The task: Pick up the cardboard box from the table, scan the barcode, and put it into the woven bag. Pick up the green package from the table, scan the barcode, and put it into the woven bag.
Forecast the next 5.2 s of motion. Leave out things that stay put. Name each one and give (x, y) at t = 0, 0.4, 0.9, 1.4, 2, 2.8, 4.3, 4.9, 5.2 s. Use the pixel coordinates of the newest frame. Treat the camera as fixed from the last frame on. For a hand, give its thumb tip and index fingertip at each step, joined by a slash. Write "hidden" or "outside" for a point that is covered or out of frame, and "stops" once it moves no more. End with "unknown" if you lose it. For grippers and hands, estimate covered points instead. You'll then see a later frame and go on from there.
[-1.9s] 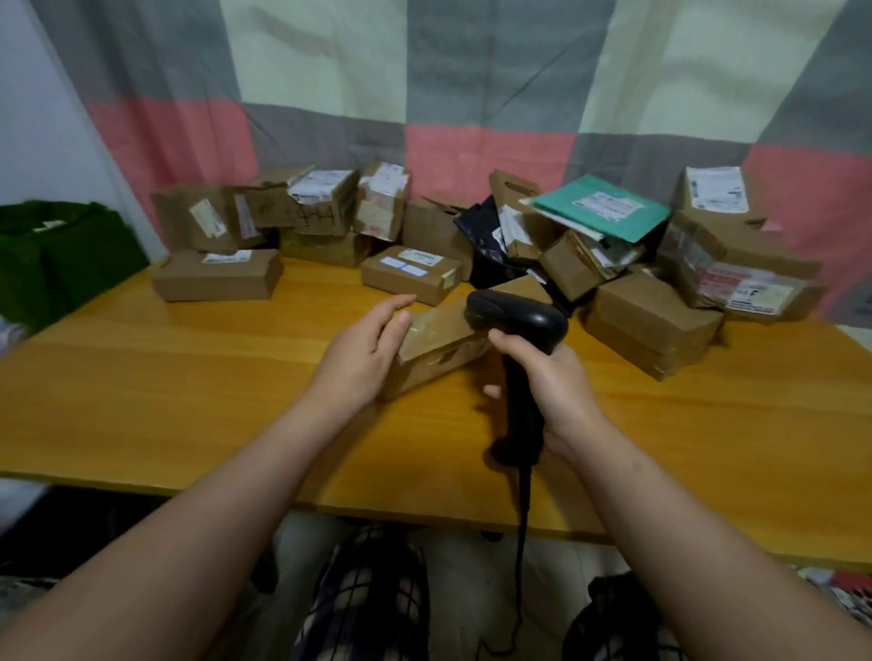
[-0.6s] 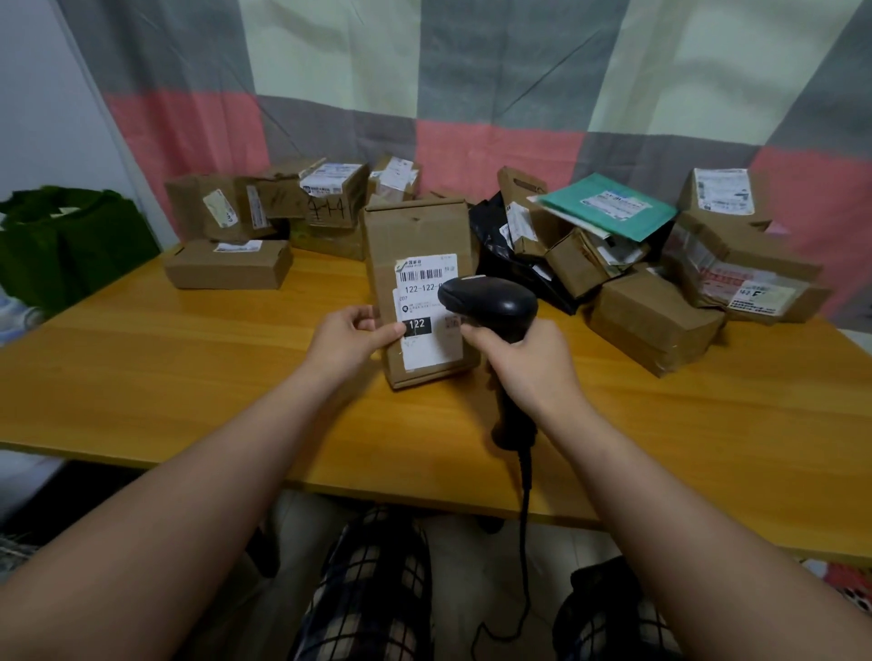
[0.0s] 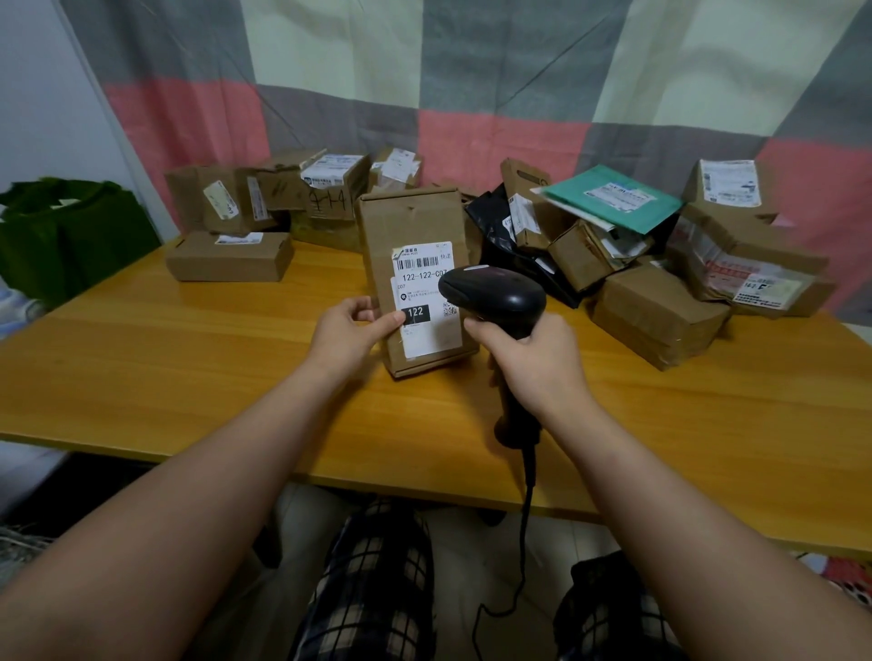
black barcode scanner: (504, 334) (415, 343) outside outside (10, 660) (39, 593) (577, 304) (621, 218) (619, 222)
cardboard box labelled 122: (418, 281) (326, 298) outside outside outside stops
green padded mailer: (610, 199) (610, 199) (610, 199) (610, 199) (610, 199) (610, 199) (610, 199) (611, 186) (610, 177)
white padded mailer: (580, 215) (580, 215) (580, 215) (580, 215) (580, 215) (580, 215) (580, 215) (578, 213) (576, 197)
flat cardboard box with yellow-marked label: (529, 204) (529, 204) (529, 204) (529, 204) (529, 204) (529, 204) (529, 204) (539, 188) (540, 194)
black plastic mailer: (496, 229) (496, 229) (496, 229) (496, 229) (496, 229) (496, 229) (496, 229) (515, 202) (517, 205)
left hand: (401, 314)/(382, 300) (310, 346)/(280, 322) outside outside outside outside (459, 321)/(453, 306) (544, 201)/(487, 226) (538, 233)/(520, 230)
right hand: (467, 319)/(480, 341) (372, 337)/(384, 347) outside outside outside/(39, 643) outside (541, 297)/(551, 307) (609, 195)/(614, 208) (597, 208)/(596, 216)

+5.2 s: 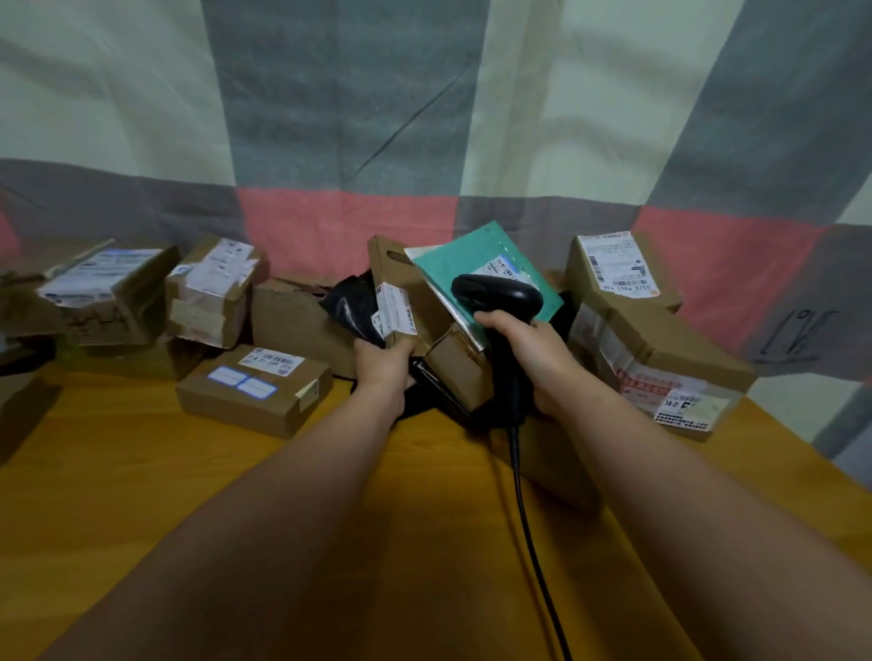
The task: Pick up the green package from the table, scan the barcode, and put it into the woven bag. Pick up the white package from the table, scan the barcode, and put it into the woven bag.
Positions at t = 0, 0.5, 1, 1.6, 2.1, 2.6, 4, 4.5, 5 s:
black barcode scanner: (504, 331) (437, 435) outside outside outside outside hidden hidden hidden
green padded mailer: (484, 275) (345, 360) outside outside outside hidden hidden hidden hidden
white padded mailer: (447, 300) (317, 402) hidden hidden outside stops
cardboard box labelled 010: (461, 368) (373, 474) (205, 636) (269, 482) stops
flat cardboard box with yellow-marked label: (402, 297) (228, 373) outside hidden hidden hidden hidden hidden hidden
black plastic mailer: (365, 324) (134, 449) outside outside stops
left hand: (412, 340)/(389, 335) (270, 432)/(245, 400) outside outside outside outside unknown
right hand: (473, 317)/(476, 321) (384, 433)/(389, 419) outside outside outside outside unknown

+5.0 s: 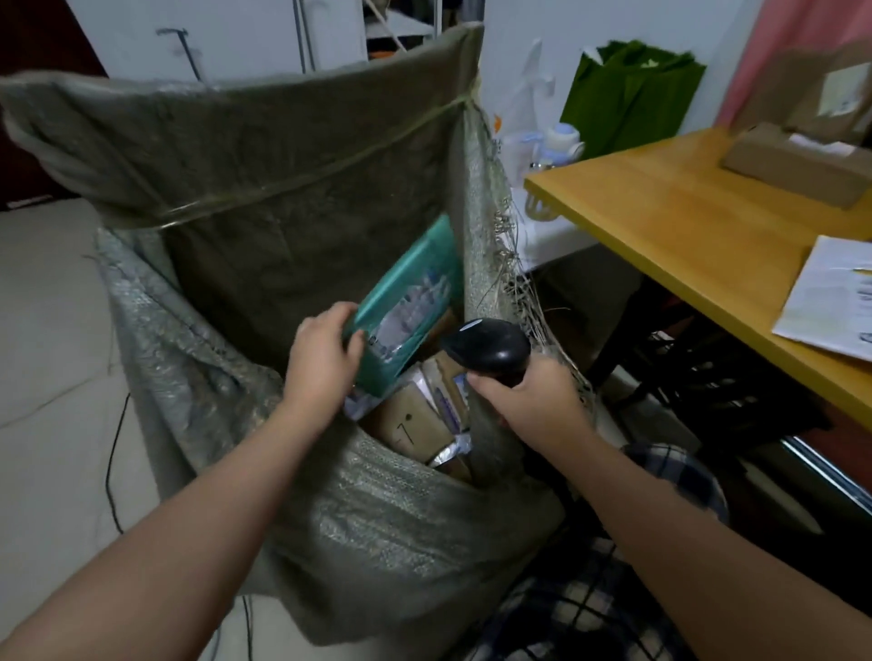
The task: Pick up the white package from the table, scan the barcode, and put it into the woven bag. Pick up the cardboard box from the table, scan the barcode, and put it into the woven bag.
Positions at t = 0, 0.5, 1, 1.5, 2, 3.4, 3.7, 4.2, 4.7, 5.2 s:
black barcode scanner: (490, 354) (590, 338) outside outside outside (694, 372) (516, 365) (517, 353) (816, 370) outside
green padded mailer: (406, 307) (398, 364) (418, 381) stops
white padded mailer: (834, 297) (834, 297) outside outside outside (617, 260) (369, 276) (425, 324) (432, 351) (432, 351)
left hand: (356, 331)/(354, 306) (472, 341)/(462, 316) (856, 354)/(834, 312) (856, 320)/(803, 293) outside (546, 307)/(537, 298) (334, 328)/(320, 318) (390, 321)/(380, 307) (658, 313)/(653, 289) outside
right hand: (469, 372)/(491, 388) (554, 350)/(567, 357) outside outside outside (646, 387)/(661, 394) (491, 383)/(515, 404) (495, 362)/(512, 381) (754, 372)/(778, 395) outside

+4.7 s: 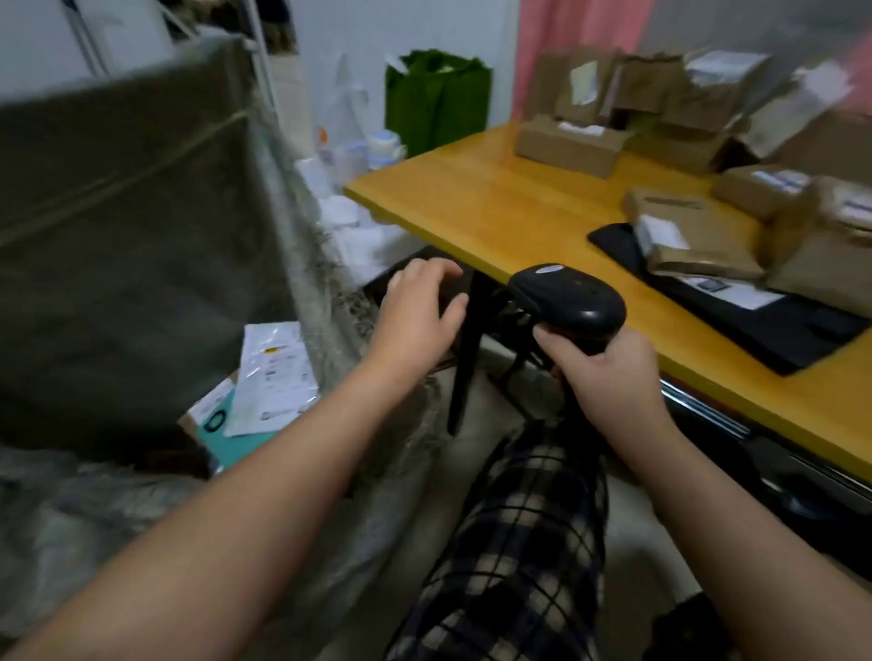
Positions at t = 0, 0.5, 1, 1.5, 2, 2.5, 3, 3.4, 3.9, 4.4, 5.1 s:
black barcode scanner: (572, 313) outside outside outside outside outside (517, 322) (376, 368) (493, 340) (487, 360) (719, 317)
cardboard box labelled 010: (828, 245) (828, 245) (851, 232) outside (861, 241) (870, 220) (406, 246) (200, 354) (332, 363) (373, 382) (327, 414)
large grey-green woven bag: (177, 354) (177, 354) (177, 354) (177, 354) (177, 354) (177, 354) (177, 354) (177, 354) (145, 443) (179, 419) (366, 311)
left hand: (463, 292)/(457, 271) (787, 256)/(750, 227) outside/(822, 199) outside/(828, 247) (851, 319)/(784, 261) (866, 304)/(773, 261) (406, 309)/(372, 282) (219, 394)/(182, 378) (335, 393)/(309, 384) (379, 393)/(341, 386) (590, 306)/(572, 275)
right hand: (534, 326)/(552, 341) outside outside outside outside outside (480, 340)/(494, 360) (362, 397)/(379, 390) (451, 386)/(452, 360) (465, 390)/(479, 365) (668, 333)/(691, 332)

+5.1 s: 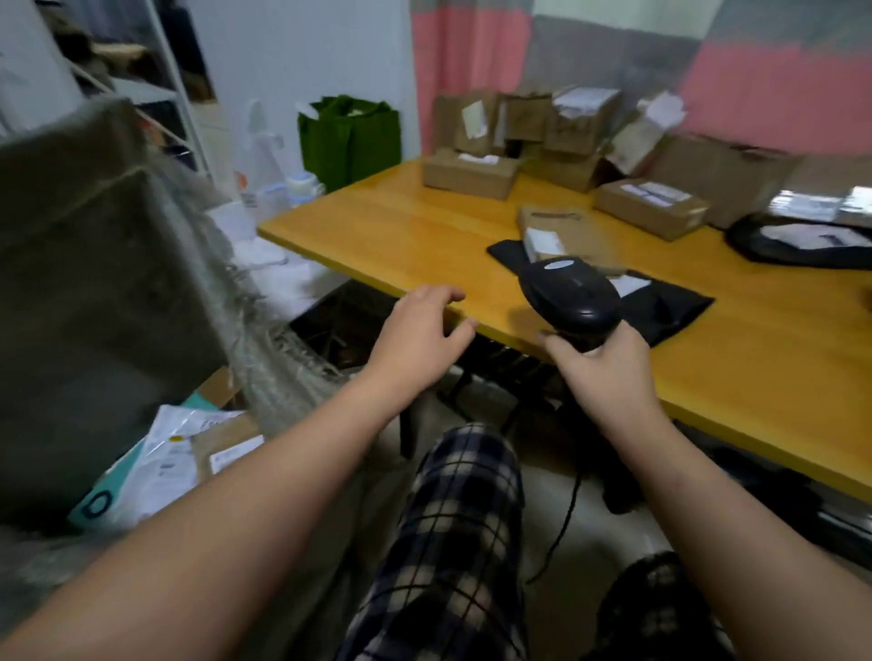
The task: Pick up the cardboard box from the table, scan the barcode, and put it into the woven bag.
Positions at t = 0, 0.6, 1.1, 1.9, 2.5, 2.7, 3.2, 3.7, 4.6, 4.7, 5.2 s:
black barcode scanner: (572, 311) (684, 308) (711, 320) (699, 332) (690, 385) (690, 393) (693, 394) (570, 364) (244, 398) (249, 394) (304, 352)
flat cardboard box with yellow-marked label: (565, 237) (576, 231) (607, 185) (644, 309) (661, 285) (658, 288) (659, 287) (545, 265) (146, 373) (164, 370) (198, 406)
left hand: (475, 315)/(461, 289) (586, 254)/(527, 252) (547, 242)/(544, 214) (591, 314)/(558, 314) (574, 295)/(566, 273) (569, 298)/(564, 276) (570, 296)/(564, 272) (456, 308)/(448, 283) (137, 403)/(100, 391) (156, 397)/(128, 384) (208, 387)/(160, 361)
right hand: (536, 330)/(554, 326) (642, 310)/(652, 325) (658, 325)/(687, 352) (656, 339)/(710, 337) (649, 380)/(654, 405) (652, 387)/(660, 404) (652, 391)/(654, 408) (529, 381)/(543, 386) (231, 423)/(256, 425) (234, 417)/(261, 420) (276, 373)/(301, 368)

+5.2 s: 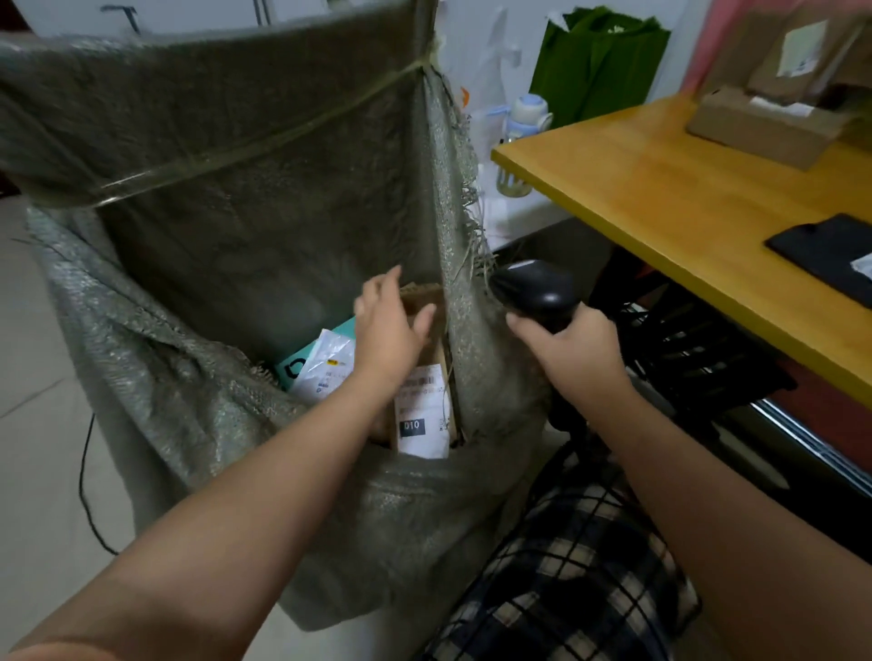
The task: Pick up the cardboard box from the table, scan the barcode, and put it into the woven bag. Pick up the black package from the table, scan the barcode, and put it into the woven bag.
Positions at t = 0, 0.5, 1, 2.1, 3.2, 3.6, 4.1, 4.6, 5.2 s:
black barcode scanner: (540, 297) outside outside outside outside (508, 296) (444, 356) (462, 377) (470, 275)
black plastic mailer: (834, 256) (834, 256) (853, 335) outside outside (366, 252) (340, 385) (315, 406) hidden
large grey-green woven bag: (279, 334) (279, 334) (279, 334) (279, 334) (279, 334) (279, 334) (279, 334) (299, 348) (288, 393)
left hand: (427, 302)/(391, 266) (832, 300)/(828, 257) outside outside outside (315, 270)/(318, 270) (307, 397)/(304, 386) (421, 467)/(378, 406) (298, 218)/(321, 183)
right hand: (509, 311)/(526, 312) outside outside outside outside (475, 323)/(487, 304) (427, 386)/(445, 378) (453, 406)/(472, 380) (437, 306)/(434, 302)

